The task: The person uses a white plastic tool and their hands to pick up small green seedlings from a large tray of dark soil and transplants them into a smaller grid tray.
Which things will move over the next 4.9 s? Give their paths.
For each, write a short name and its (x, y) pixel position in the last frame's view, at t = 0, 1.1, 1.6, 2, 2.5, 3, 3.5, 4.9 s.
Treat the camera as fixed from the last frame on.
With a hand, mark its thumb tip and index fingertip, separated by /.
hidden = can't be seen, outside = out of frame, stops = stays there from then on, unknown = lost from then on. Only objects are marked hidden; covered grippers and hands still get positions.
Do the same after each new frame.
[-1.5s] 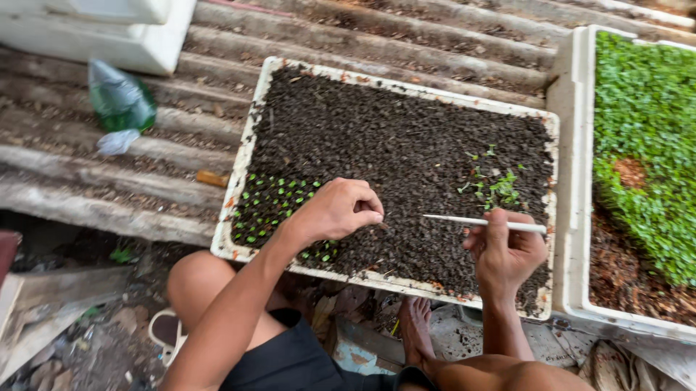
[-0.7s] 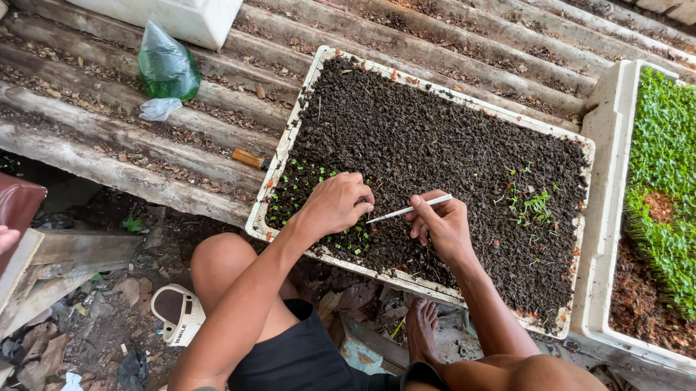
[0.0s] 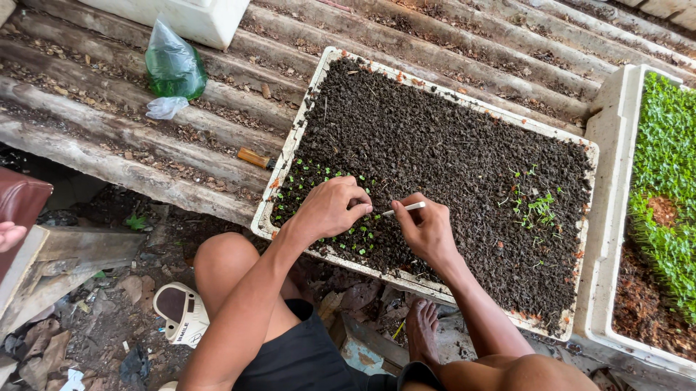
white pointed plastic stick: (400, 210) (627, 262) (543, 214) (443, 200) (416, 191) (403, 189) (401, 187) (537, 205)
small green seedling: hidden hidden (422, 216) (375, 203) (374, 207) (375, 204) (378, 203) hidden
left hand: (368, 206)/(366, 208) (487, 198)/(491, 203) (421, 214)/(416, 211) (371, 198)/(367, 202) (374, 201)/(368, 205) (375, 196)/(369, 205) (373, 184)/(371, 193) (437, 171)/(443, 166)
right hand: (395, 206)/(397, 213) (661, 260)/(635, 263) (563, 201)/(550, 212) (457, 187)/(449, 196) (421, 176)/(421, 188) (393, 181)/(398, 196) (390, 189)/(392, 190) (538, 192)/(537, 202)

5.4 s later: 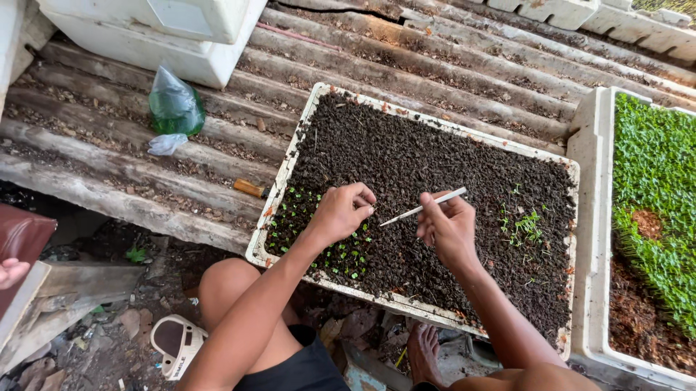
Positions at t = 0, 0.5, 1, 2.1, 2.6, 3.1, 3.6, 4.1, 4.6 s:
white pointed plastic stick: (423, 207) (403, 209) (382, 192) (620, 260) (600, 251) (602, 255) (503, 216) (422, 195) (406, 191)
small green seedling: hidden hidden hidden hidden hidden (514, 215) (403, 210) (372, 210) (370, 211)
left hand: (370, 211)/(374, 204) (365, 212)/(371, 204) (354, 206)/(365, 198) (496, 208)/(497, 210) (496, 206)/(494, 204) (508, 213)/(505, 212) (399, 208)/(397, 209) (369, 201)/(366, 203) (370, 203)/(368, 209)
right hand: (427, 194)/(423, 202) (401, 198)/(401, 207) (367, 196)/(382, 208) (629, 244)/(617, 258) (610, 236)/(598, 249) (614, 242)/(603, 254) (509, 205)/(503, 214) (424, 182)/(423, 191) (403, 182)/(406, 191)

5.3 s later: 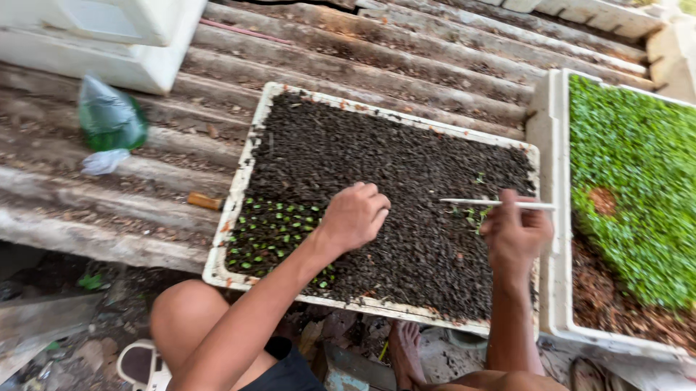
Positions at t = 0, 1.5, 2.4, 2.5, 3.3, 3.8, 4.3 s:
white pointed plastic stick: (498, 203) (398, 273) (378, 279) (387, 278) (572, 285) (513, 269) (403, 268)
small green seedling: hidden hidden hidden hidden (473, 215) (413, 253) (340, 276)
left hand: (387, 212)/(383, 210) (336, 283)/(333, 282) (328, 271)/(328, 272) (335, 268)/(337, 269) (461, 207)/(466, 211) (412, 248)/(406, 245) (341, 269)/(335, 274)
right hand: (507, 192)/(503, 204) (399, 262)/(396, 269) (371, 275)/(372, 280) (382, 272)/(383, 279) (595, 279)/(581, 285) (530, 259)/(523, 267) (406, 256)/(401, 264)

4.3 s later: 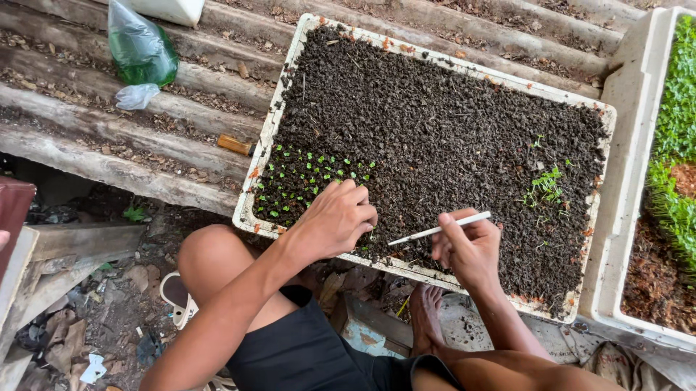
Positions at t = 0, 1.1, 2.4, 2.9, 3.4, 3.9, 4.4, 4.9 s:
white pointed plastic stick: (439, 229) (415, 228) (427, 223) (413, 216) (415, 218) (414, 217) (411, 216) (383, 201)
small green seedling: (371, 231) (356, 234) (369, 219) (368, 212) (371, 217) (370, 224) (364, 222) (359, 203)
left hand: (373, 224)/(366, 228) (357, 223)/(351, 227) (368, 212)/(365, 215) (363, 208)/(362, 210) (364, 206)/(364, 212) (368, 215)/(372, 221) (365, 215)/(364, 217) (355, 199)/(359, 201)
right hand: (445, 216)/(438, 224) (415, 221)/(414, 227) (427, 215)/(426, 222) (414, 209)/(414, 213) (417, 211)/(416, 215) (413, 210)/(413, 214) (410, 207)/(410, 212) (368, 201)/(380, 214)

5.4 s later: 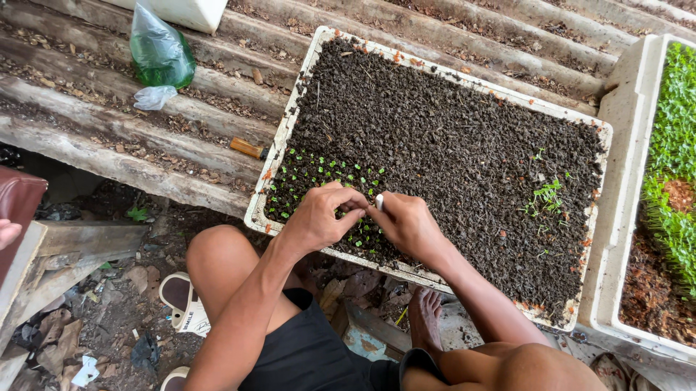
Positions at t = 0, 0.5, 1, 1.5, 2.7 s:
white pointed plastic stick: (378, 204) (433, 201) (425, 206) (418, 208) (685, 293)
small green seedling: (367, 225) (381, 232) (382, 231) (382, 231) hidden
left hand: (361, 211)/(367, 206) (385, 219)/(388, 220) (381, 215)/(385, 214) (374, 207)/(380, 205) (531, 149)/(530, 150)
right hand: (370, 211)/(382, 222) (426, 191)/(432, 200) (424, 194)/(427, 201) (412, 200)/(417, 211) outside/(685, 293)

